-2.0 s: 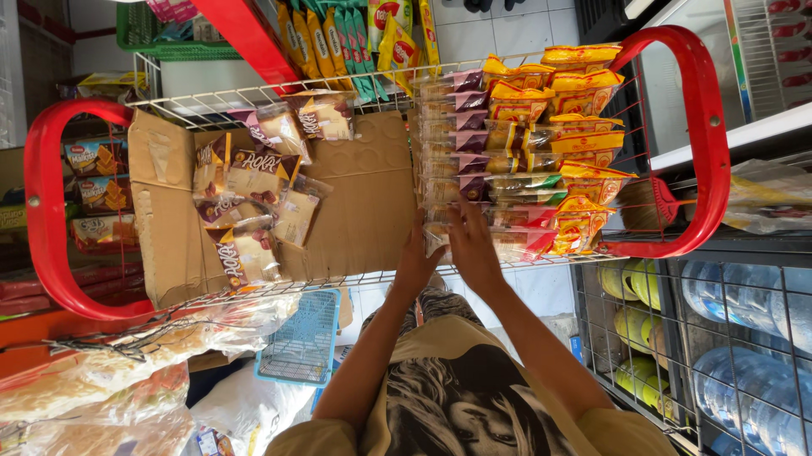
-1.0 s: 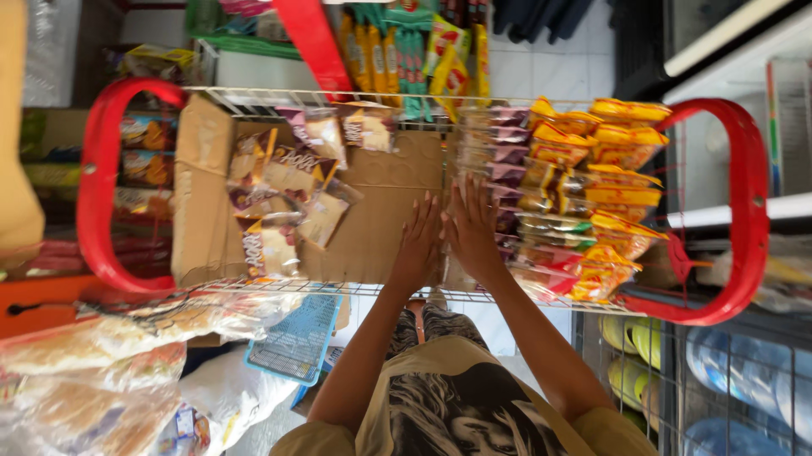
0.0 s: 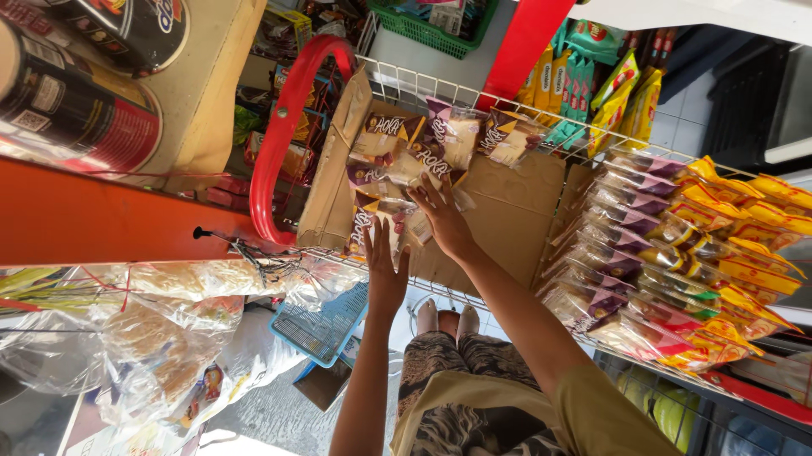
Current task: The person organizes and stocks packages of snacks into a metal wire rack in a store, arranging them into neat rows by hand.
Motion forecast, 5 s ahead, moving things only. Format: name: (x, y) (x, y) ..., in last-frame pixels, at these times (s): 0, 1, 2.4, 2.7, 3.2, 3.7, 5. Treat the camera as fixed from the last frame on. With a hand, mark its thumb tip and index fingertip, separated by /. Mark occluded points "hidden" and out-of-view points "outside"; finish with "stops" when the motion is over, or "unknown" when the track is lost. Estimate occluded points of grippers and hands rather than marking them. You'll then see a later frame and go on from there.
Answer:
brown and yellow Aoka bread packet: (422, 168) (504, 244) (548, 244) (572, 250) (575, 265) (546, 282) (536, 215)
left hand: (407, 248)/(386, 220) (494, 235)/(495, 221) (540, 240)/(555, 239) (567, 260)/(576, 253) (559, 275)/(564, 256) (552, 256)/(557, 252) (552, 216)/(561, 191)
right hand: (426, 211)/(406, 188) (517, 301)/(525, 272) (633, 288)/(621, 278) (661, 294)/(649, 281) (666, 298)/(655, 292) (636, 301)/(617, 289) (580, 229)/(610, 188)

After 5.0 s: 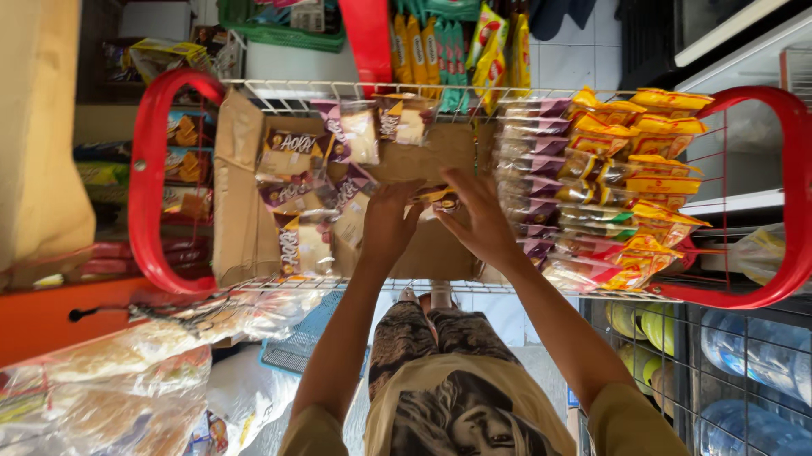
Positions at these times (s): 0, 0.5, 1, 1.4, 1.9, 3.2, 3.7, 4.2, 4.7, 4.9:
brown and yellow Aoka bread packet: (435, 200) (425, 129) (413, 134) (404, 141) (429, 197) (460, 256) (439, 201) (454, 141) (454, 152) (453, 152)
brown and yellow Aoka bread packet: (403, 122) (461, 134) (461, 128) (459, 122) stops
left hand: (421, 204)/(420, 179) (429, 125)/(435, 75) (394, 134)/(399, 105) (380, 138)/(382, 113) (415, 190)/(417, 168) (443, 286)/(437, 259) (422, 221)/(402, 195) (461, 150)/(428, 111) (446, 183)/(424, 148) (418, 203)/(406, 179)
right hand: (440, 212)/(451, 166) (482, 119)/(482, 110) (484, 106)/(484, 100) (483, 99)/(482, 91) (482, 111)/(489, 89) (483, 233)/(485, 225) (466, 200)/(472, 181) (470, 139)/(484, 97) (468, 151)/(464, 110) (450, 165)/(468, 125)

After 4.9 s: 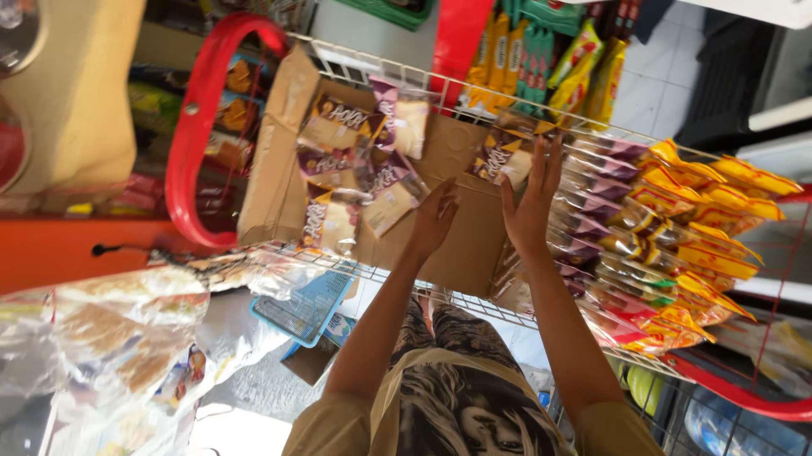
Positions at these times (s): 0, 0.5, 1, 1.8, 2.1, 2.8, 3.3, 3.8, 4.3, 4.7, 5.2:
brown and yellow Aoka bread packet: (337, 127) (337, 127) (337, 127) (411, 232) (448, 227) (481, 261) (487, 280) (477, 276) (508, 297) (498, 277) (494, 207)
left hand: (456, 203)/(450, 176) (331, 262)/(322, 243) (314, 258)/(302, 236) (369, 256)/(360, 233) (388, 250)/(394, 230) (446, 265)/(465, 263) (463, 270)/(474, 269) (476, 263)/(483, 254) (504, 290)/(506, 263) (487, 269)/(490, 253) (468, 193)/(479, 185)
right hand: (502, 176)/(535, 141) (383, 229)/(385, 191) (351, 220)/(349, 193) (428, 262)/(432, 242) (466, 278)/(474, 240) (544, 292)/(548, 267) (548, 295)/(533, 288) (554, 306)/(551, 286) (543, 307)/(542, 296) (552, 290)/(565, 265) (536, 217)/(535, 205)

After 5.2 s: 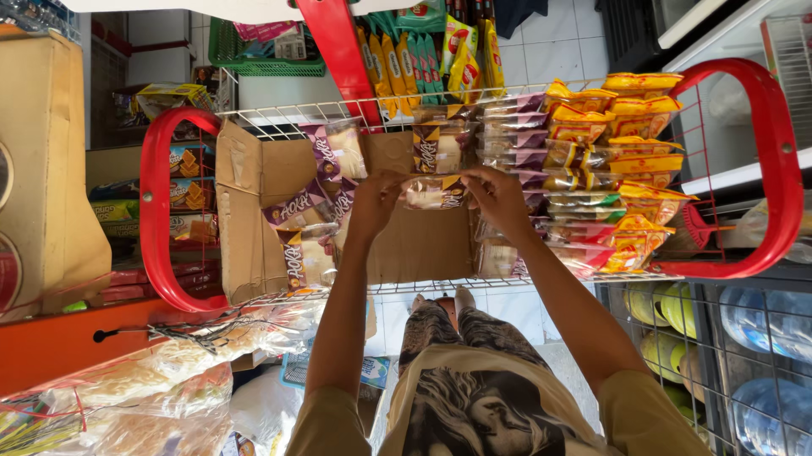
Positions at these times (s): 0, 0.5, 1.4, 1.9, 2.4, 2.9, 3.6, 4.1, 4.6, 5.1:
brown and yellow Aoka bread packet: (439, 149) (439, 149) (439, 149) (439, 149) (439, 149) (445, 129) (454, 139) (432, 141) (453, 139) (440, 139)
brown and yellow Aoka bread packet: (434, 193) (437, 166) (434, 161) (440, 157) (437, 155) (441, 156) (448, 196) (448, 196) (448, 196) (426, 215)
left hand: (399, 188)/(406, 177) (407, 157)/(411, 148) (431, 193)/(415, 162) (438, 188)/(413, 158) (437, 188)/(414, 162) (436, 164)/(413, 135) (401, 196)/(398, 174) (410, 152)/(400, 124) (434, 138)/(427, 114) (405, 223)/(394, 212)
right hand: (465, 185)/(462, 176) (467, 154)/(468, 145) (446, 159)/(454, 139) (452, 161)/(463, 126) (449, 137)/(457, 111) (454, 113)/(459, 94) (493, 147)/(496, 148) (466, 176)/(487, 152) (471, 192)/(495, 157) (454, 233)/(424, 209)

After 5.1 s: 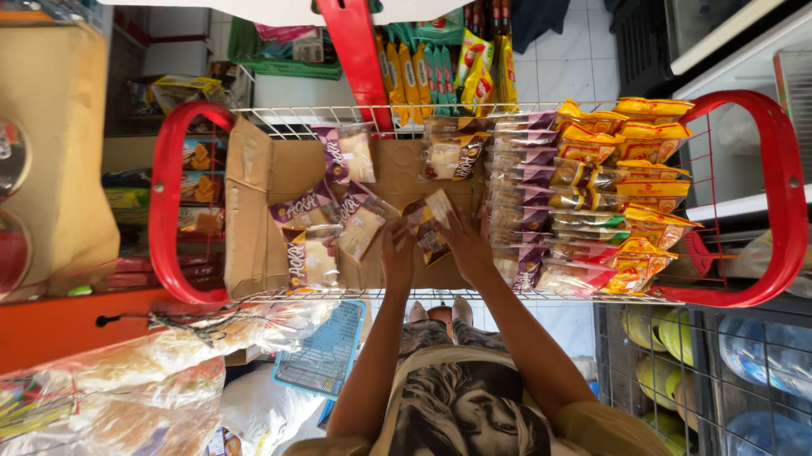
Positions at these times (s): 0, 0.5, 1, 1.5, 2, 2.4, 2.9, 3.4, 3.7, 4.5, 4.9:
brown and yellow Aoka bread packet: (431, 223) (421, 228) (403, 254) (401, 257) (435, 195) (462, 167) (451, 175) stops
brown and yellow Aoka bread packet: (313, 260) (313, 260) (313, 260) (313, 260) (313, 260) (313, 260) (313, 260) (313, 260) (323, 263) (309, 252) (335, 270)
purple Aoka bread packet: (360, 223) (360, 223) (360, 223) (360, 223) (360, 223) (360, 223) (360, 223) (364, 232) (386, 242) (390, 242) (368, 246)
left hand: (410, 230)/(401, 217) (381, 260)/(372, 241) (351, 256)/(359, 235) (355, 262)/(356, 245) (412, 187)/(411, 175) (445, 151)/(445, 142) (395, 206)/(387, 190) (323, 300)/(317, 288) (319, 300)/(314, 287) (268, 286)/(253, 277) (281, 314)/(273, 308)
right hand: (457, 243)/(430, 217) (421, 252)/(410, 224) (439, 271)/(429, 245) (442, 262)/(436, 254) (466, 236)/(464, 226) (449, 219)/(458, 195) (427, 210)/(442, 172) (362, 258)/(374, 222) (383, 265)/(395, 238) (391, 272)/(400, 244) (369, 270)/(365, 260)

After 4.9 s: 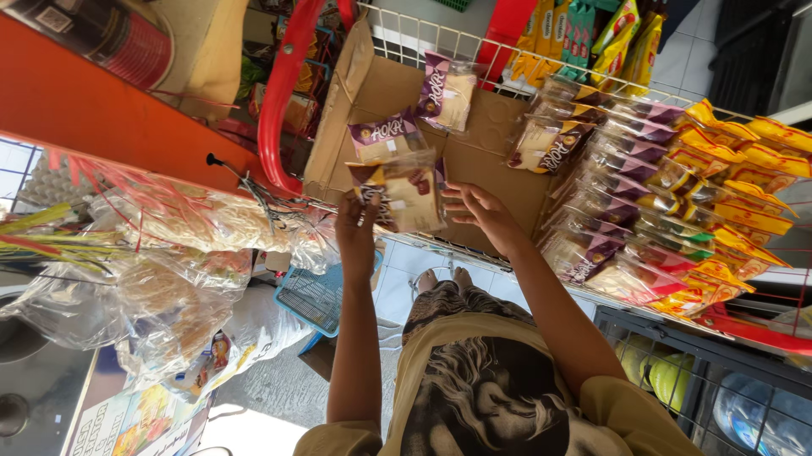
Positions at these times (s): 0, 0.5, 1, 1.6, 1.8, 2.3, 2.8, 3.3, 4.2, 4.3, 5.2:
brown and yellow Aoka bread packet: (400, 194) (453, 201) (495, 222) (512, 191) (516, 190) (505, 187) (525, 170) (541, 150) (546, 151) (549, 149) (548, 157)
purple Aoka bread packet: (429, 185) (401, 181) (401, 181) (401, 181) (401, 181) (401, 181) (401, 181) (401, 181) (401, 181) (401, 181) (423, 197)
left hand: (377, 200)/(370, 193) (447, 221)/(441, 193) (490, 233)/(495, 199) (474, 197)/(472, 183) (477, 193)/(477, 184) (495, 186)/(500, 174) (521, 157)/(517, 146) (532, 116)/(539, 105) (524, 130)/(525, 110) (509, 137)/(513, 111) (400, 222)/(396, 208)
right hand: (462, 194)/(453, 187) (501, 189)/(485, 193) (536, 192)/(536, 169) (592, 177)/(578, 177) (596, 173)/(580, 175) (557, 194)/(570, 161) (567, 164)/(566, 156) (582, 138)/(581, 132) (580, 143)/(592, 129) (586, 144)/(602, 128) (437, 211)/(450, 182)

